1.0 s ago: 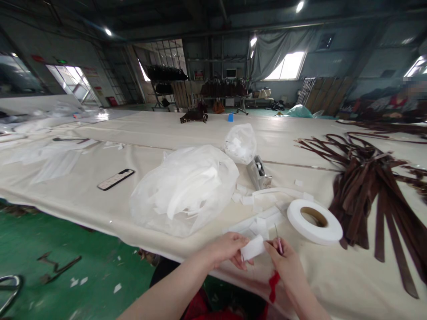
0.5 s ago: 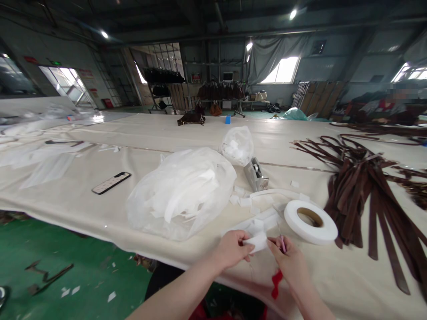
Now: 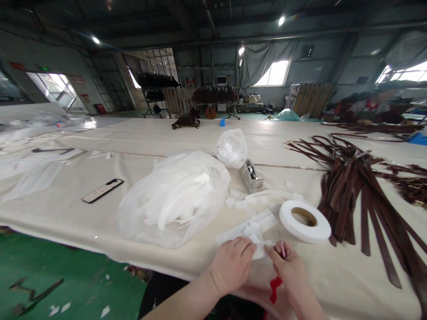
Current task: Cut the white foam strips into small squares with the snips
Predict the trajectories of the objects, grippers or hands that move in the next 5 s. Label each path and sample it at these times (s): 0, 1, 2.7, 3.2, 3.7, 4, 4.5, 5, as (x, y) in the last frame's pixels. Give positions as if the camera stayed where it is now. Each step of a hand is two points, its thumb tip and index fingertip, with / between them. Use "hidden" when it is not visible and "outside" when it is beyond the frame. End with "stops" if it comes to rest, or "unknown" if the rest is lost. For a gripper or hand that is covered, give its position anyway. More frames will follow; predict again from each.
small snips with red ribbon: (276, 253) (273, 272) hidden hidden hidden (312, 249) (317, 250) (314, 248)
bunch of long white foam strips: (248, 228) (248, 228) hidden hidden (249, 239) (256, 229) (257, 217) (261, 191)
left hand: (248, 261)/(255, 248) (262, 249)/(257, 254) unknown

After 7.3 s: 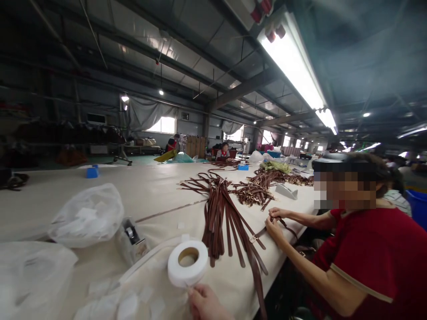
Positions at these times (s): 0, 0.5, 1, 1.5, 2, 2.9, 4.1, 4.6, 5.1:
small snips with red ribbon: (189, 291) (192, 292) (191, 300) (195, 294) (208, 242) (122, 317) (118, 315) (123, 315) (136, 314)
white foam roll with cardboard core: (188, 260) (188, 260) (188, 260) (188, 260) (189, 263) outside outside outside outside
thin curved white foam strip: (147, 256) (147, 256) (147, 256) (147, 256) (170, 245) hidden hidden hidden hidden
right hand: (187, 286)/(192, 299) (189, 288)/(194, 303) (186, 297)/(192, 312) (190, 295)/(194, 311) (199, 253)/(208, 252) outside outside outside outside

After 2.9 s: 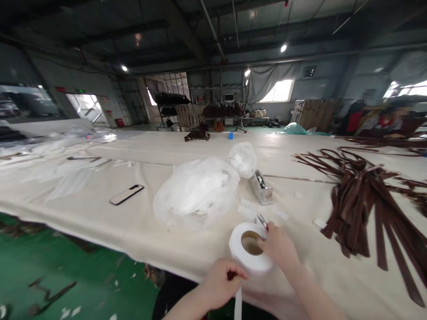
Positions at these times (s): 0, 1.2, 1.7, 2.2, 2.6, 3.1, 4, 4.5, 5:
small snips with red ribbon: (263, 222) (260, 220) (262, 221) (275, 227) (268, 263) (265, 271) (256, 277) (250, 280) (245, 289)
white foam roll with cardboard core: (252, 246) (245, 235) (248, 231) (247, 236) (246, 242) (242, 250) (242, 252) (241, 252) (242, 256)
right hand: (263, 238)/(266, 233) (256, 237)/(262, 227) (258, 238)/(265, 228) (276, 235)/(275, 242) (271, 265)/(273, 269) (266, 275)/(269, 275) (260, 276)/(258, 275) (255, 282)/(253, 282) (248, 283)/(248, 288)

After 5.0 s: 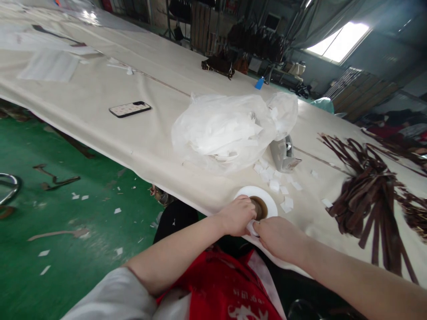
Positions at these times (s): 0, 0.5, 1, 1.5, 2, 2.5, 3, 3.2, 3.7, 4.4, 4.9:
small snips with red ribbon: (258, 234) hidden hidden hidden (257, 238) (263, 238) (269, 238) (266, 235) (262, 231) hidden hidden
left hand: (251, 234)/(251, 224) (248, 234)/(250, 224) (249, 234)/(250, 224) (248, 233)/(249, 223) (242, 228)/(248, 221) stops
right hand: (262, 231)/(259, 234) (261, 233)/(259, 236) (262, 234)/(262, 237) (261, 230)/(255, 233) (261, 237)/(263, 238) (255, 233)/(254, 236) (269, 239)/(275, 239) (268, 235)/(272, 234) (263, 233)/(264, 227) (256, 230)/(254, 231) (260, 230)/(257, 233)

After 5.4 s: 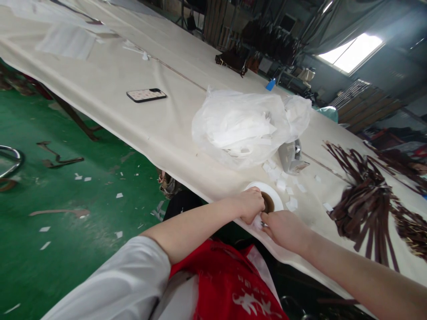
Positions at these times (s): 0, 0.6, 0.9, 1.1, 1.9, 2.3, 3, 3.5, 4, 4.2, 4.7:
small snips with red ribbon: (264, 225) (266, 225) (269, 226) (266, 225) hidden hidden (275, 225) (263, 221) (267, 222) (274, 221) (272, 218)
right hand: (266, 224)/(266, 225) (268, 226)/(270, 227) (269, 228)/(273, 228) (269, 226)/(270, 228) (265, 223)/(264, 223) (265, 225)/(265, 226) (277, 226)/(279, 225) (266, 221)/(265, 219) (269, 223)/(270, 222) (274, 221)/(278, 221) (275, 221)/(278, 219)

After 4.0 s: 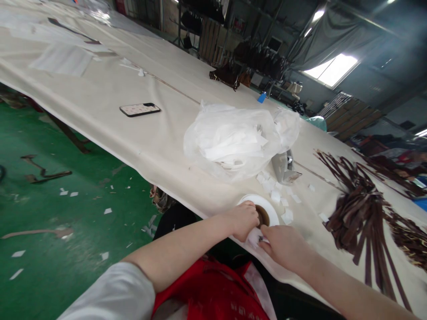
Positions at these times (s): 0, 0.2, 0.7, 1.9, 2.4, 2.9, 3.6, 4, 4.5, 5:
small snips with red ribbon: (262, 239) (269, 238) (267, 235) (271, 242) (266, 243) (260, 241) (263, 239) (262, 236) (262, 244) (267, 249)
white foam roll with cardboard core: (259, 217) (259, 218) (258, 217) (259, 222) (258, 222) (258, 222) (258, 222) (258, 221) (259, 220) (260, 225)
left hand: (244, 237)/(249, 231) (244, 237)/(249, 230) (244, 238)/(249, 230) (245, 244)/(248, 236) (243, 247)/(247, 237) (246, 245)/(248, 238) (248, 245)/(249, 237) (249, 243)/(250, 237) (248, 244)/(249, 237) (250, 250)/(251, 243)
right hand: (264, 241)/(266, 240) (270, 238)/(273, 238) (270, 238)/(273, 236) (272, 243)/(276, 243) (268, 244)/(269, 242) (262, 242)/(263, 241) (267, 233)/(272, 240) (264, 231)/(267, 238) (265, 245)/(267, 242) (267, 247)/(272, 250)

